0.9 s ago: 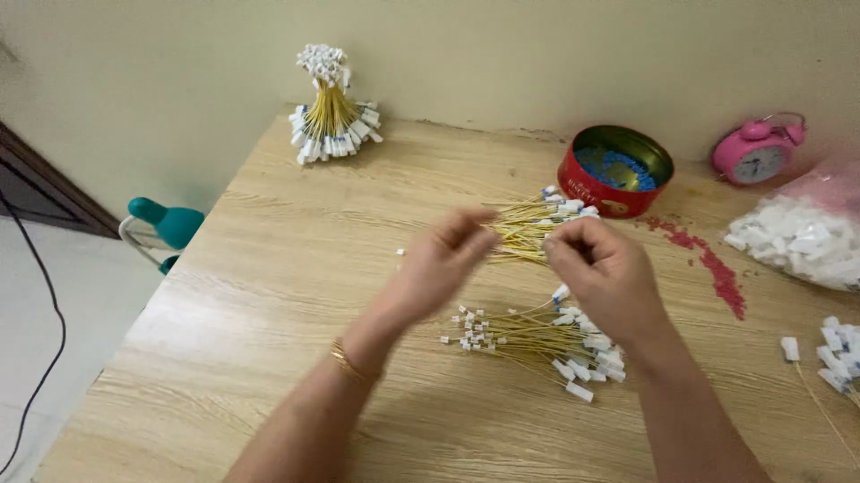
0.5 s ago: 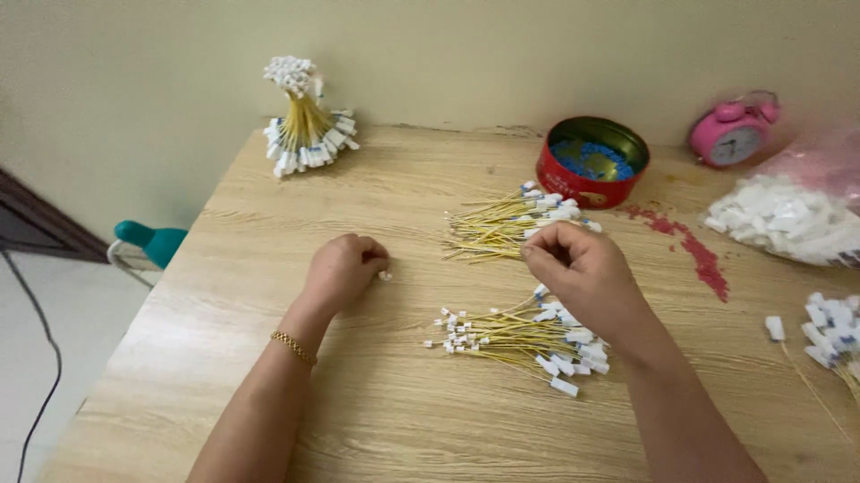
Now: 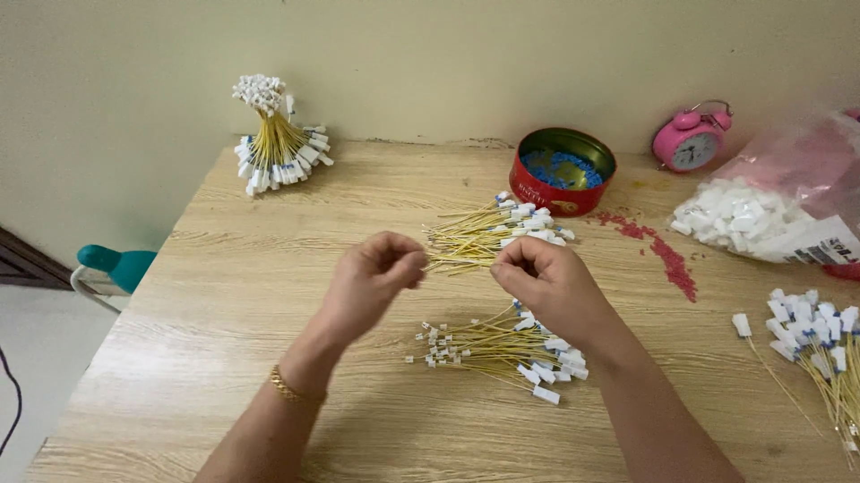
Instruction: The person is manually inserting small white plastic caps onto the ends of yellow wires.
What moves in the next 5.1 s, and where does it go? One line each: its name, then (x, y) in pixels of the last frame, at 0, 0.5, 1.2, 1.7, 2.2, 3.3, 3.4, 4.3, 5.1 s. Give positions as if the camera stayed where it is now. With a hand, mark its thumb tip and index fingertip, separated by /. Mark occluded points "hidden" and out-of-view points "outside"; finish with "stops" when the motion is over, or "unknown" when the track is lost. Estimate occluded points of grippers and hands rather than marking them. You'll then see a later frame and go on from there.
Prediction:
yellow wire with white connector: (524, 270) (513, 279) (513, 281) (512, 282) (508, 284) (480, 285) hidden hidden hidden
yellow wire with white connector: hidden hidden hidden hidden hidden hidden hidden (517, 269) (475, 268)
left hand: (414, 260)/(420, 260) (453, 268)/(469, 266) (454, 272)/(471, 269) (455, 271)/(471, 268) (458, 275)/(471, 271) (459, 286)/(472, 281) (447, 297)/(459, 293) (499, 276)/(498, 272) (458, 277)/(462, 268)
right hand: (494, 268)/(498, 278) (488, 279)/(492, 283) (488, 281)/(498, 286) (486, 282)/(499, 287) (483, 286)/(490, 289) (487, 285)/(490, 293) (519, 253)/(521, 261) (517, 278)/(517, 267) (489, 274)/(489, 274)

